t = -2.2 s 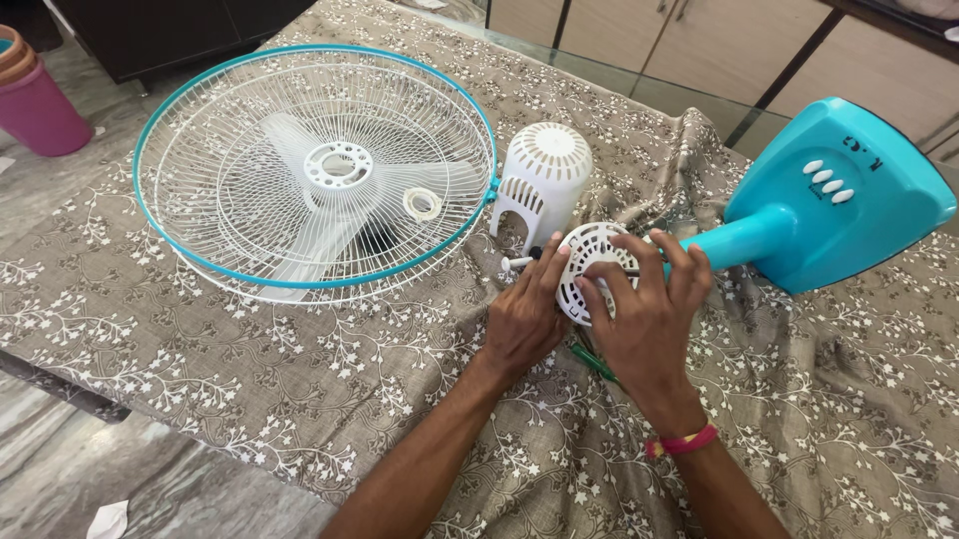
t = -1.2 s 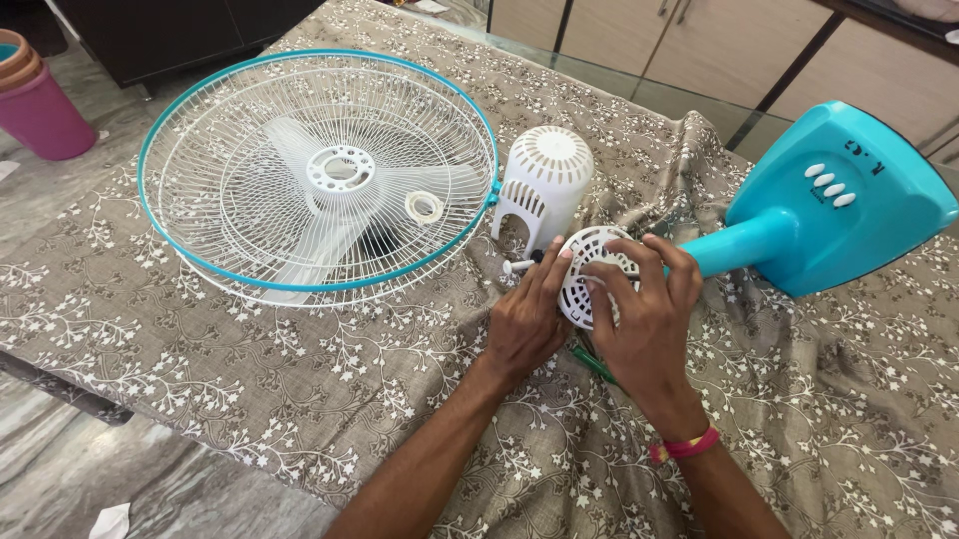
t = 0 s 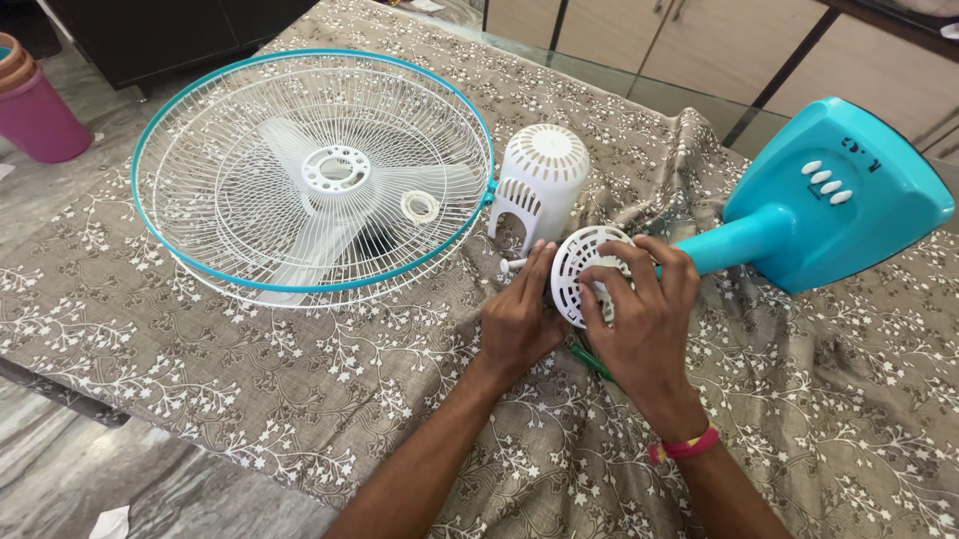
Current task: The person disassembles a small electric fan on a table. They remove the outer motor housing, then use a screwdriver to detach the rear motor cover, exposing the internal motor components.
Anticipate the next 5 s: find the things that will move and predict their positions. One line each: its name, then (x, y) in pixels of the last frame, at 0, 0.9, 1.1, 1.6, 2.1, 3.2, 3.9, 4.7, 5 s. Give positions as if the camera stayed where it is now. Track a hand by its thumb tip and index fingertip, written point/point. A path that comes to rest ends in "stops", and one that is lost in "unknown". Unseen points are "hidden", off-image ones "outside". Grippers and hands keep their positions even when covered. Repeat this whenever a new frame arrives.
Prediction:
round white perforated motor cover: (593, 275) (592, 276) (593, 277) (592, 276) (595, 278) (604, 274) (614, 279) stops
left hand: (568, 298)/(545, 243) (563, 296)/(547, 243) (565, 297)/(546, 244) (556, 300)/(546, 244) (560, 294)/(546, 243) (571, 294)/(578, 248) stops
right hand: (587, 291)/(590, 281) (582, 291)/(590, 273) (584, 287)/(595, 279) (582, 291)/(594, 276) (586, 290)/(596, 283) (590, 282)/(599, 269) (523, 351)/(522, 332) (478, 351)/(473, 337) (415, 335)/(420, 331)

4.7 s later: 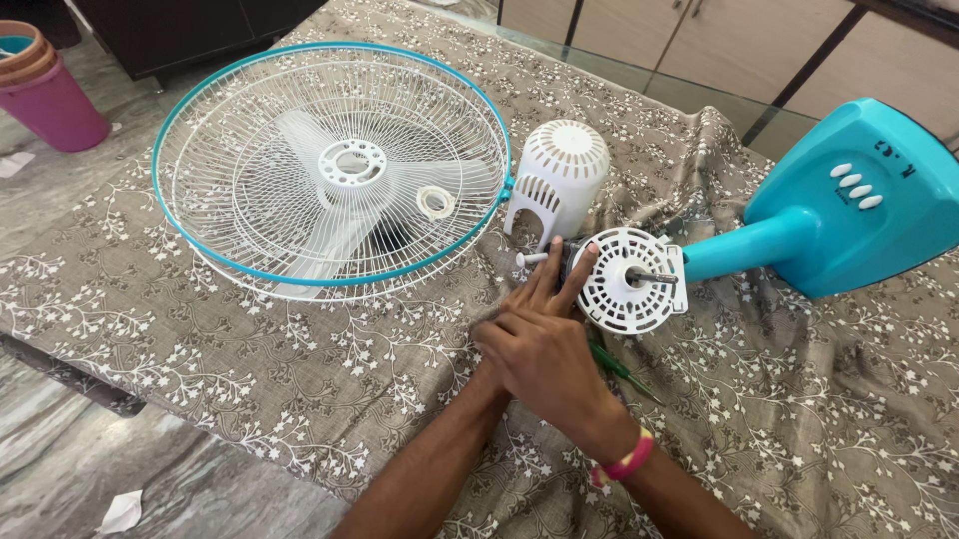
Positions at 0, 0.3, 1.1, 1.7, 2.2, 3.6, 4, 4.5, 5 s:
left hand: (572, 294)/(589, 248) (587, 293)/(587, 247) (589, 291)/(588, 247) (593, 298)/(593, 248) (590, 297)/(592, 249) (593, 300)/(591, 248) (595, 297)/(592, 246) (591, 295)/(592, 246) (588, 290)/(590, 244)
right hand: (488, 349)/(484, 335) (425, 332)/(430, 328) (482, 355)/(484, 345) (735, 249)/(724, 247) (665, 284)/(654, 262) (655, 273)/(657, 268) (656, 263)/(661, 265) (722, 242)/(703, 252) (695, 255)/(704, 257)

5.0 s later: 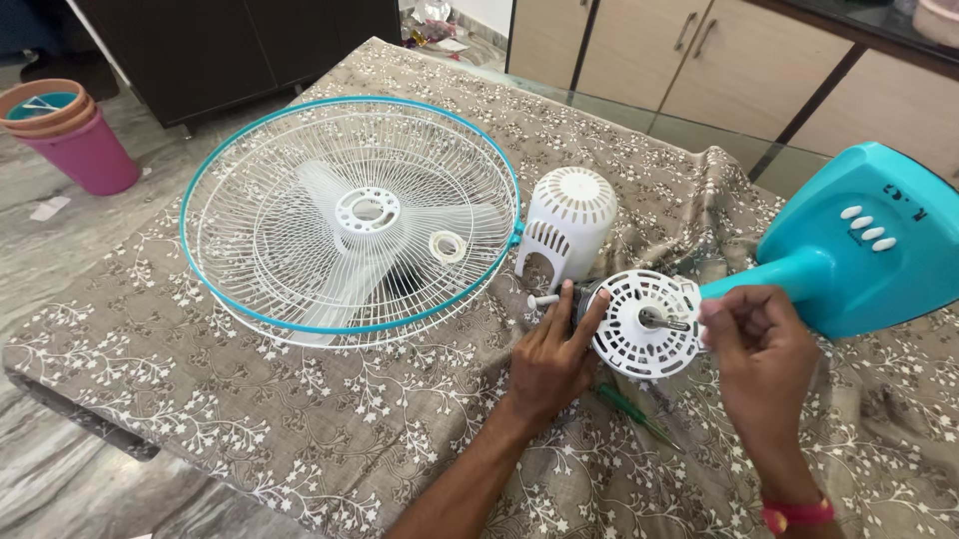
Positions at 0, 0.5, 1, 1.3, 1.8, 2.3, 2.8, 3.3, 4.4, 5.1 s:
round white perforated motor cover: (644, 322) (641, 323) (644, 323) (649, 323) (643, 323) (658, 305) (639, 322) (690, 314) (485, 345) (480, 340)
left hand: (603, 337)/(604, 293) (600, 332)/(598, 290) (602, 334)/(601, 292) (598, 338)/(602, 290) (594, 334)/(598, 296) (601, 343)/(598, 300) (604, 341)/(599, 293) (608, 350)/(575, 287) stops
right hand: (710, 306)/(720, 307) (539, 415)/(523, 403) (504, 421)/(517, 409) (486, 388)/(493, 380) (438, 361)/(425, 347) (558, 339)/(557, 321) (687, 294)/(670, 308) (737, 283)/(709, 283) (485, 395)/(509, 323) (488, 383)/(491, 355)

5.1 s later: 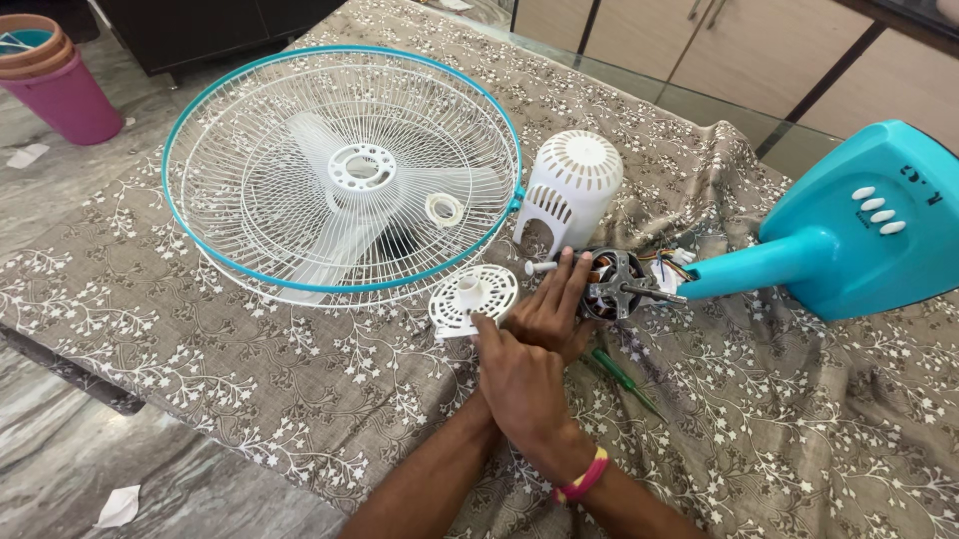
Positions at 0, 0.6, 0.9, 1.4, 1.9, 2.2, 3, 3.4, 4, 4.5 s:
teal fan stand with motor: (808, 255) (802, 252) (810, 249) (814, 258) (824, 266) (826, 272) (839, 287) (847, 297) (861, 335) (867, 339)
left hand: (603, 314)/(581, 252) (600, 316)/(578, 250) (593, 309)/(580, 255) (595, 323)/(584, 258) (582, 320)/(597, 272) (574, 313)/(603, 273) (579, 346)/(610, 278) (605, 345)/(611, 282) (616, 315)/(583, 286) (629, 340)/(585, 283)
right hand: (480, 342)/(484, 315) (475, 341)/(479, 334) (497, 340)/(502, 329) (705, 300)/(696, 310) (669, 328)/(633, 366) (652, 345)/(635, 367) (639, 363)/(626, 371) (632, 377)/(623, 376) (604, 393)/(616, 383) (606, 384)/(610, 381)

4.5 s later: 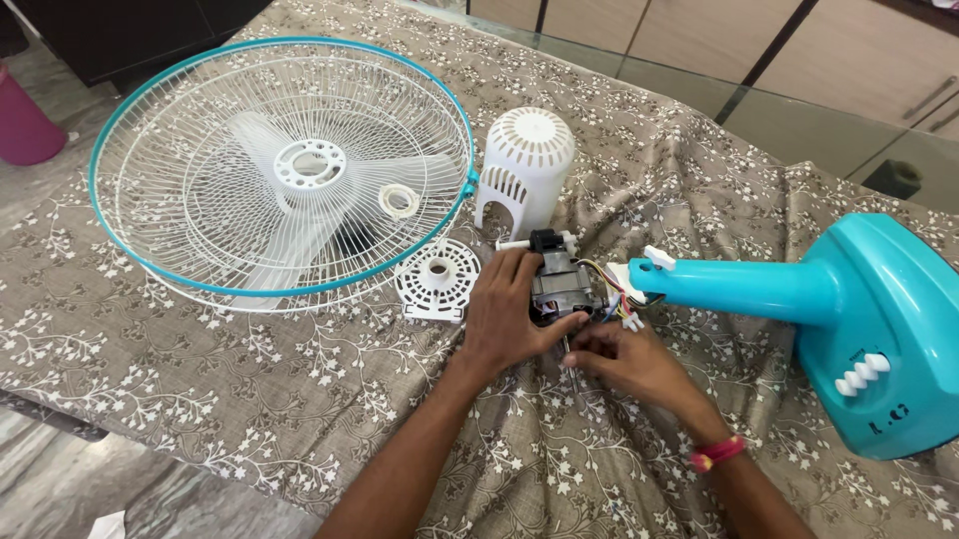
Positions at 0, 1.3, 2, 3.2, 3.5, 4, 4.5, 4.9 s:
teal fan stand with motor: (809, 293) (817, 309) (820, 309) (821, 301) stops
green screwdriver: (565, 349) (565, 349) (565, 349) (611, 368) (624, 391) (723, 250) (669, 260) (641, 250)
left hand: (585, 316)/(539, 263) (568, 314)/(543, 247) (559, 322)/(552, 250) (559, 314)/(546, 246) (575, 322)/(556, 249) (583, 324)/(569, 253) (584, 315)/(570, 256) (579, 311)/(567, 255)
right hand: (569, 361)/(575, 358) (658, 320)/(684, 242) (681, 315)/(680, 271) (620, 382)/(620, 366) (636, 414)/(592, 369) (712, 242)/(748, 226) (657, 263)/(688, 266) (653, 246)/(653, 246)

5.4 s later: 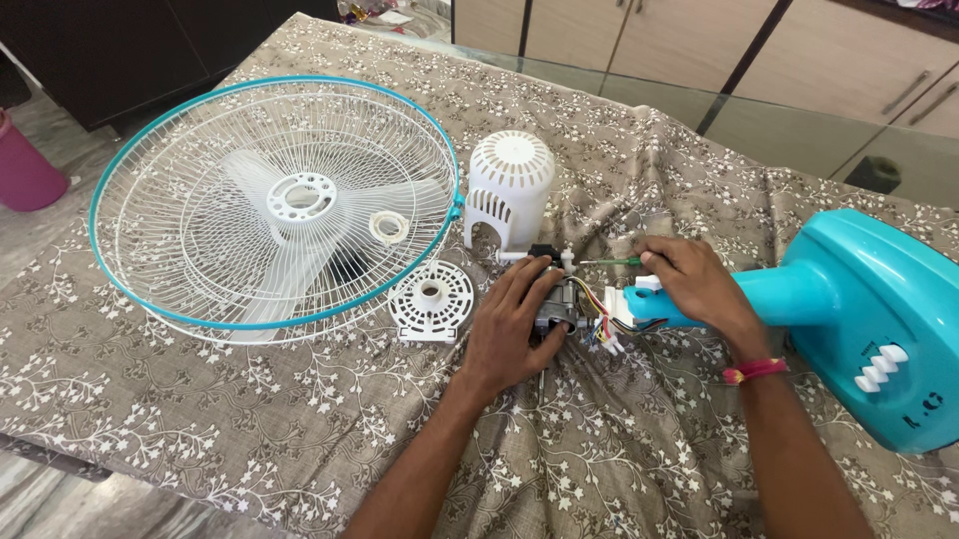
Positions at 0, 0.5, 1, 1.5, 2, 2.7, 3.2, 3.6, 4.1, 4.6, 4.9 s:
right hand: (647, 258)/(642, 248) (647, 260)/(636, 256) (642, 268)/(620, 256) (639, 276)/(617, 262) (639, 271)/(621, 255) (627, 269)/(625, 269) (606, 269)/(615, 264) (616, 265)/(619, 278) (618, 277)/(617, 267) (597, 276)/(602, 267) (584, 272)/(589, 266)

